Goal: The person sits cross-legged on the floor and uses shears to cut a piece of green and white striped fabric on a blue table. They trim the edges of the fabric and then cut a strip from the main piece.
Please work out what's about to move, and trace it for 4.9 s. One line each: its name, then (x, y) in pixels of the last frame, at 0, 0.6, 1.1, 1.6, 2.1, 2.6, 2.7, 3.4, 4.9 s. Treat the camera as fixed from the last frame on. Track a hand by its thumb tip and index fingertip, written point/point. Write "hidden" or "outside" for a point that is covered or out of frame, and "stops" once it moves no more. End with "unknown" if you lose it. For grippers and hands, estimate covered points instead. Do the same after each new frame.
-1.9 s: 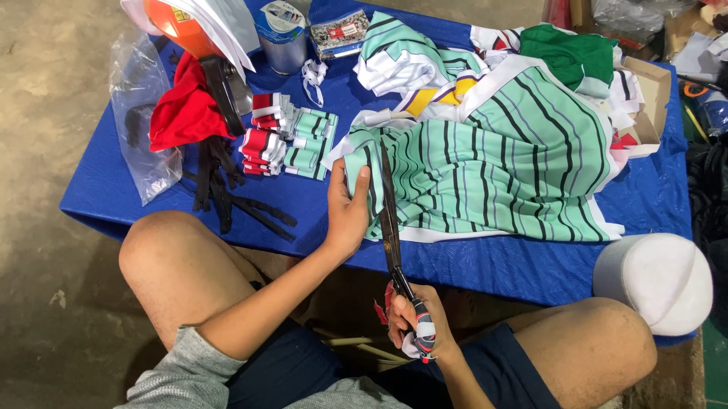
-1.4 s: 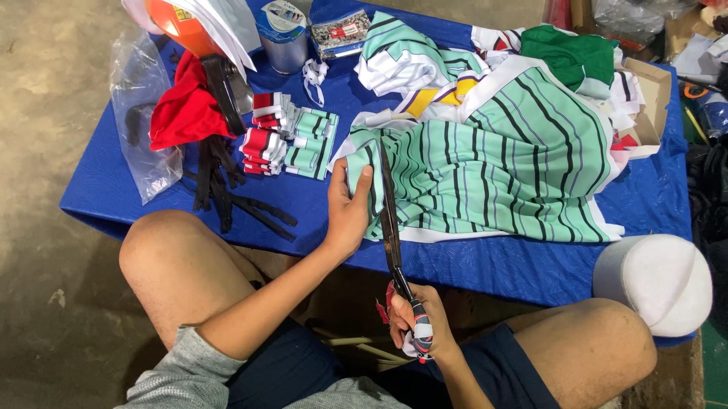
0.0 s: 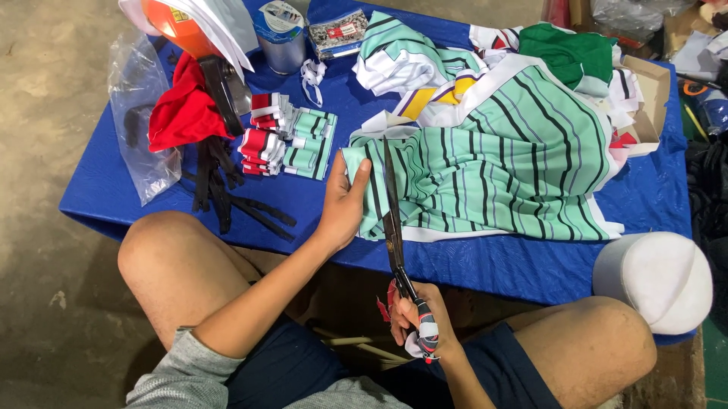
black shears with cloth-wrapped handles: (397, 264) (396, 263) (397, 263) (400, 263) (399, 264) (397, 262) (398, 263) (397, 261) (486, 200)
left hand: (365, 165)/(340, 150) (365, 165)/(340, 151) (365, 165)/(339, 150) (366, 164)/(341, 150) (368, 164)/(342, 149) (368, 163)/(343, 148) (368, 163)/(344, 148) (366, 160)/(345, 144) (401, 196)/(398, 184)
right hand: (396, 300)/(401, 318) (395, 298)/(402, 318) (391, 297)/(400, 317) (398, 299)/(406, 319) (396, 298)/(404, 316) (395, 296)/(404, 317) (393, 295)/(404, 315) (393, 294)/(403, 316) (465, 223)/(465, 248)

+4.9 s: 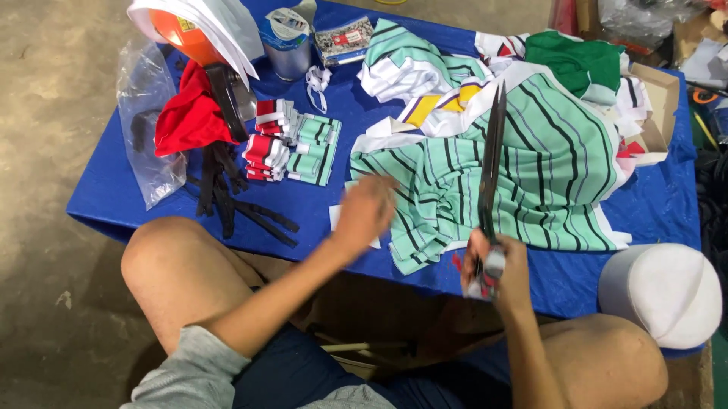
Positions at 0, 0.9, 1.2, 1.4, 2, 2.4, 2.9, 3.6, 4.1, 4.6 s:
black shears with cloth-wrapped handles: (487, 207) (507, 182) (473, 181) (433, 187) (486, 181) (485, 180) (463, 167) (494, 193) (463, 189) (480, 249)
large mint green striped fabric: (506, 173) (485, 158) (490, 156) (485, 157) (485, 157) (485, 157) (500, 156) (503, 161) (490, 160) (485, 166)
narrow mint green striped fabric strip: hidden hidden (351, 208) (347, 256) (332, 198) (344, 224) (363, 225) stops
left hand: (400, 202)/(398, 190) (390, 199)/(385, 176) (371, 256)/(353, 261) (375, 230)/(373, 207) (295, 174)/(322, 159) (351, 192)/(346, 194) (395, 200)/(396, 188) (427, 150)/(412, 123) (384, 189)/(366, 142) (397, 192)/(384, 149)
right hand: (465, 230)/(465, 255) (487, 194)/(493, 214) (466, 203)/(459, 218) (432, 206)/(428, 223) (473, 205)/(479, 216) (475, 200)/(480, 216) (453, 185)/(451, 203) (481, 218)/(493, 235) (464, 218)/(471, 230) (493, 278)/(518, 292)

